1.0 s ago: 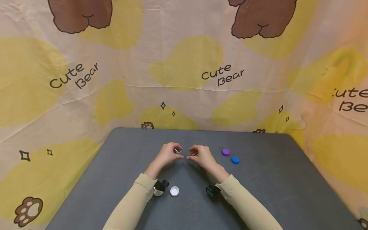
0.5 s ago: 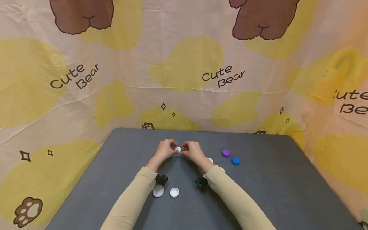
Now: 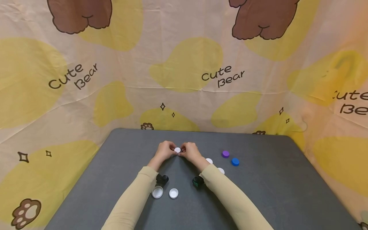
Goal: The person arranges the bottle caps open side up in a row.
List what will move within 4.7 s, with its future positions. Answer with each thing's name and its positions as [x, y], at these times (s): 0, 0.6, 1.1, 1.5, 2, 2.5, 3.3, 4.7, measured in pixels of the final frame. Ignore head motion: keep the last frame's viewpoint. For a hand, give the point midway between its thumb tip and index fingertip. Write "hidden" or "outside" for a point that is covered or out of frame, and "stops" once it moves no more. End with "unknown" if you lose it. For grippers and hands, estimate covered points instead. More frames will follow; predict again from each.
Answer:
small white bottle cap: [178, 150] [178, 151] [177, 150] [180, 154] [183, 161] [187, 173] [189, 187] [191, 193]
left hand: [175, 151] [175, 152] [175, 152] [177, 156] [180, 163] [184, 176] [186, 190] [189, 193]
right hand: [177, 152] [176, 153] [176, 152] [178, 156] [181, 163] [185, 176] [187, 189] [191, 195]

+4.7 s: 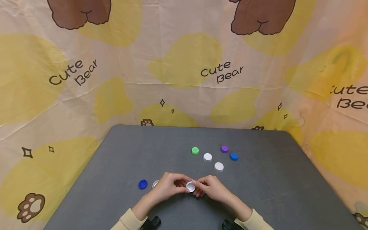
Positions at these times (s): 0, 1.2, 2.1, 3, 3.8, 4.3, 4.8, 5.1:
left hand: [189, 187] [188, 188] [187, 190] [186, 188] [188, 158] [190, 151] stops
right hand: [191, 189] [189, 189] [190, 191] [190, 188] [194, 159] [196, 149] [195, 149] [194, 152]

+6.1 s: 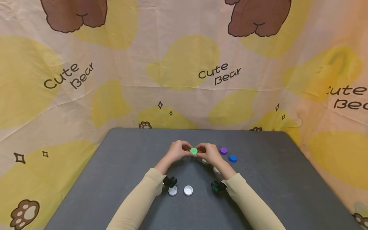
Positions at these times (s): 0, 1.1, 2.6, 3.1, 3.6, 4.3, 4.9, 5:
green bottle cap: [194, 151] [200, 169] [202, 183] [203, 186] stops
left hand: [191, 152] [197, 171] [200, 187] [201, 190] stops
right hand: [192, 153] [198, 171] [202, 184] [203, 187] [204, 186] [203, 188] stops

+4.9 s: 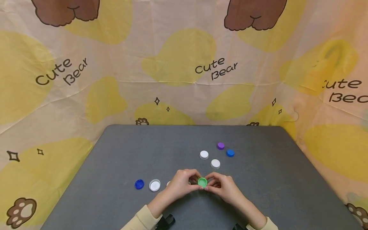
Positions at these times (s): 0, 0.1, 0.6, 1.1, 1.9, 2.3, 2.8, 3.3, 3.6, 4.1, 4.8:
left hand: [201, 185] [201, 186] [201, 187] [200, 187] [199, 184] [200, 173] [206, 163] [210, 163] [211, 165] [212, 165] [214, 167]
right hand: [202, 185] [202, 185] [203, 189] [203, 188] [204, 185] [208, 173] [213, 163] [215, 163] [215, 165] [214, 165] [216, 168]

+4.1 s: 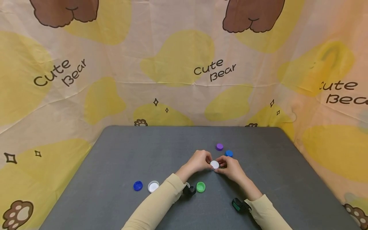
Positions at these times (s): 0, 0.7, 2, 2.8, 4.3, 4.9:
white cap with clear rim: [214, 165] [216, 167] [217, 177] [217, 175] [217, 174] [218, 178]
left hand: [210, 166] [213, 168] [213, 178] [213, 177] [214, 176] [215, 181]
right hand: [213, 166] [215, 169] [216, 179] [217, 177] [217, 176] [217, 180]

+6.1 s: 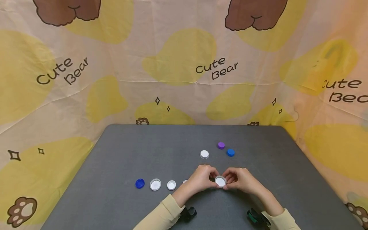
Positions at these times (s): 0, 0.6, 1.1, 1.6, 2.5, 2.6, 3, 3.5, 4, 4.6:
left hand: [217, 183] [215, 186] [214, 187] [214, 180] [207, 159] [206, 157] [203, 154] stops

